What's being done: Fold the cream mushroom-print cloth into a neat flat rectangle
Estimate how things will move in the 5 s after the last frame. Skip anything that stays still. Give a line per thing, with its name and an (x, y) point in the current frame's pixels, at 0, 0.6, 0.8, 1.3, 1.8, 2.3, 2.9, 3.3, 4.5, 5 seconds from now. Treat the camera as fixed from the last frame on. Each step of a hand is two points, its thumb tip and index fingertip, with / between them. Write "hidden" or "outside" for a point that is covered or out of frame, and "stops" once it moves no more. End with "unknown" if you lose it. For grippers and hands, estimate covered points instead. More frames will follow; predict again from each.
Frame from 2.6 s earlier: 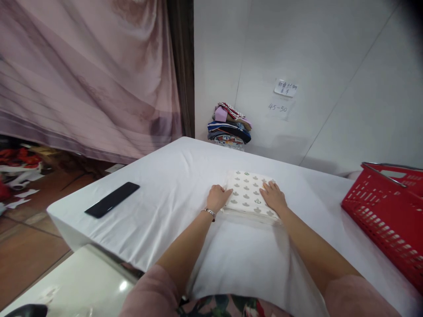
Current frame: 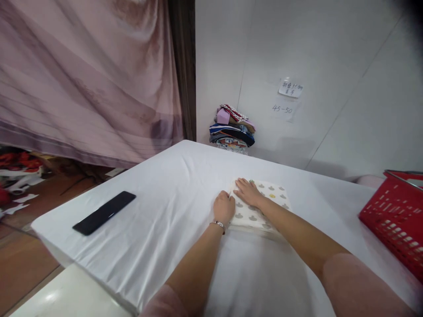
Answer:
cream mushroom-print cloth: (260, 204) (259, 204) (261, 206) (263, 206) (266, 208) (261, 210) (263, 213) (258, 208) (258, 223) (260, 217)
left hand: (230, 198)/(230, 198) (229, 197)/(228, 196) (230, 196)/(229, 196) (234, 205)/(231, 200) (239, 226)/(242, 219) (254, 224)/(250, 208) (239, 195)/(234, 183) unknown
right hand: (234, 191)/(234, 183) (237, 202)/(235, 194) (245, 230)/(242, 212) (304, 239)/(301, 227) (297, 226)/(299, 213) (281, 217)/(281, 203) (276, 201)/(284, 191) (263, 185)/(265, 169) (236, 196)/(235, 186) (222, 250)/(218, 226)

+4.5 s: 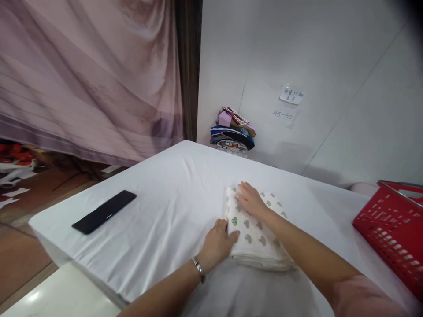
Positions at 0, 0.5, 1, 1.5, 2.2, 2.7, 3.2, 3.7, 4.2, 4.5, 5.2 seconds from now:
left hand: (236, 229)/(230, 231) (225, 196)/(225, 186) (228, 189)/(232, 188) (230, 191)/(233, 185) (251, 223)/(249, 209) (235, 217)/(227, 204) (230, 218)/(219, 208) (228, 229)/(219, 215) (225, 228)/(219, 216) (223, 228)/(219, 215) (229, 212)/(217, 203)
right hand: (237, 199)/(235, 189) (222, 252)/(218, 228) (224, 280)/(213, 245) unknown

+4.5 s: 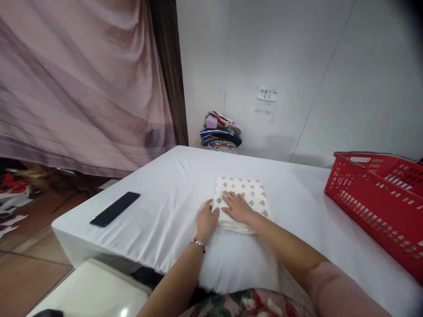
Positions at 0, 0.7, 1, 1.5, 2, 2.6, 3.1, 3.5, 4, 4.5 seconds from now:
left hand: (216, 209)/(212, 200) (220, 196)/(211, 192) (219, 198)/(211, 192) (221, 201)/(214, 194) (222, 201)/(215, 194) (266, 220)/(263, 203) (266, 223)/(270, 203) (260, 216)/(261, 200) (264, 223)/(269, 206) (264, 222)/(267, 206)
right hand: (222, 208)/(222, 197) (260, 198)/(267, 192) (261, 194)/(259, 195) (262, 191)/(269, 186) unknown

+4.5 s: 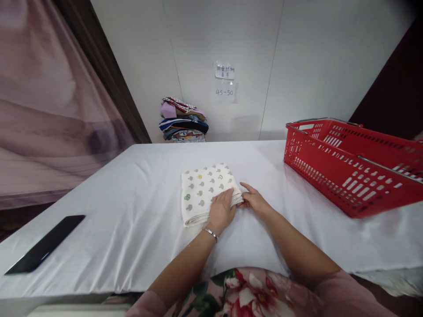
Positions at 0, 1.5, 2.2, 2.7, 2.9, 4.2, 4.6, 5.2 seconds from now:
cream mushroom-print cloth: (209, 192) (208, 193) (208, 192) (208, 194) (211, 191) (197, 182) stops
left hand: (232, 205)/(233, 189) (192, 224)/(185, 215) (184, 227)/(186, 222) (184, 212)/(182, 217) (187, 196)/(183, 198) (190, 200)/(191, 199) (190, 200)/(192, 199) (188, 195)/(191, 199)
right hand: (240, 195)/(240, 183) (233, 204)/(228, 196) (232, 204)/(229, 202) (234, 198)/(231, 200) (234, 185)/(235, 177) (212, 196)/(208, 197) (212, 193)/(208, 196) (210, 197)/(207, 197)

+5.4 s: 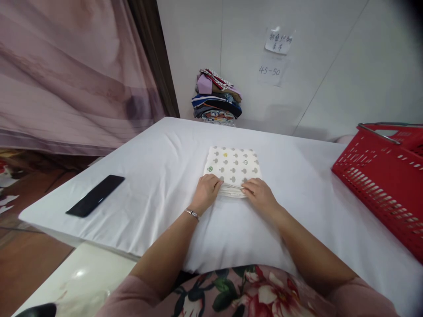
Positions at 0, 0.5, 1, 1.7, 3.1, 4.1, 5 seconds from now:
left hand: (221, 182)/(221, 187) (222, 182)/(220, 188) (223, 189)/(223, 188) (222, 184)/(222, 188) (224, 190)/(224, 185) (230, 191)/(232, 193) (230, 188)/(230, 190)

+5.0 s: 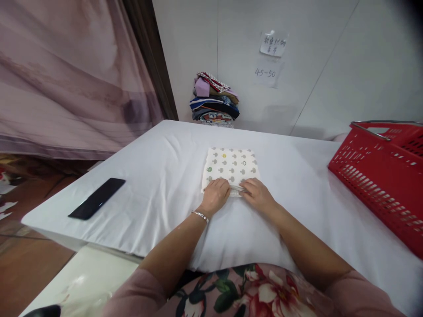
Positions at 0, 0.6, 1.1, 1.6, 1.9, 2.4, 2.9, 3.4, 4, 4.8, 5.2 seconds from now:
left hand: (229, 187)/(229, 190) (225, 190)/(228, 190) (228, 192)/(229, 188) (223, 187)/(227, 186) (223, 189)/(227, 188) (226, 194)/(228, 187) (227, 193)/(228, 186) (224, 190)/(230, 185) (221, 195)/(229, 186) (223, 192)/(228, 186) (222, 191)/(227, 188)

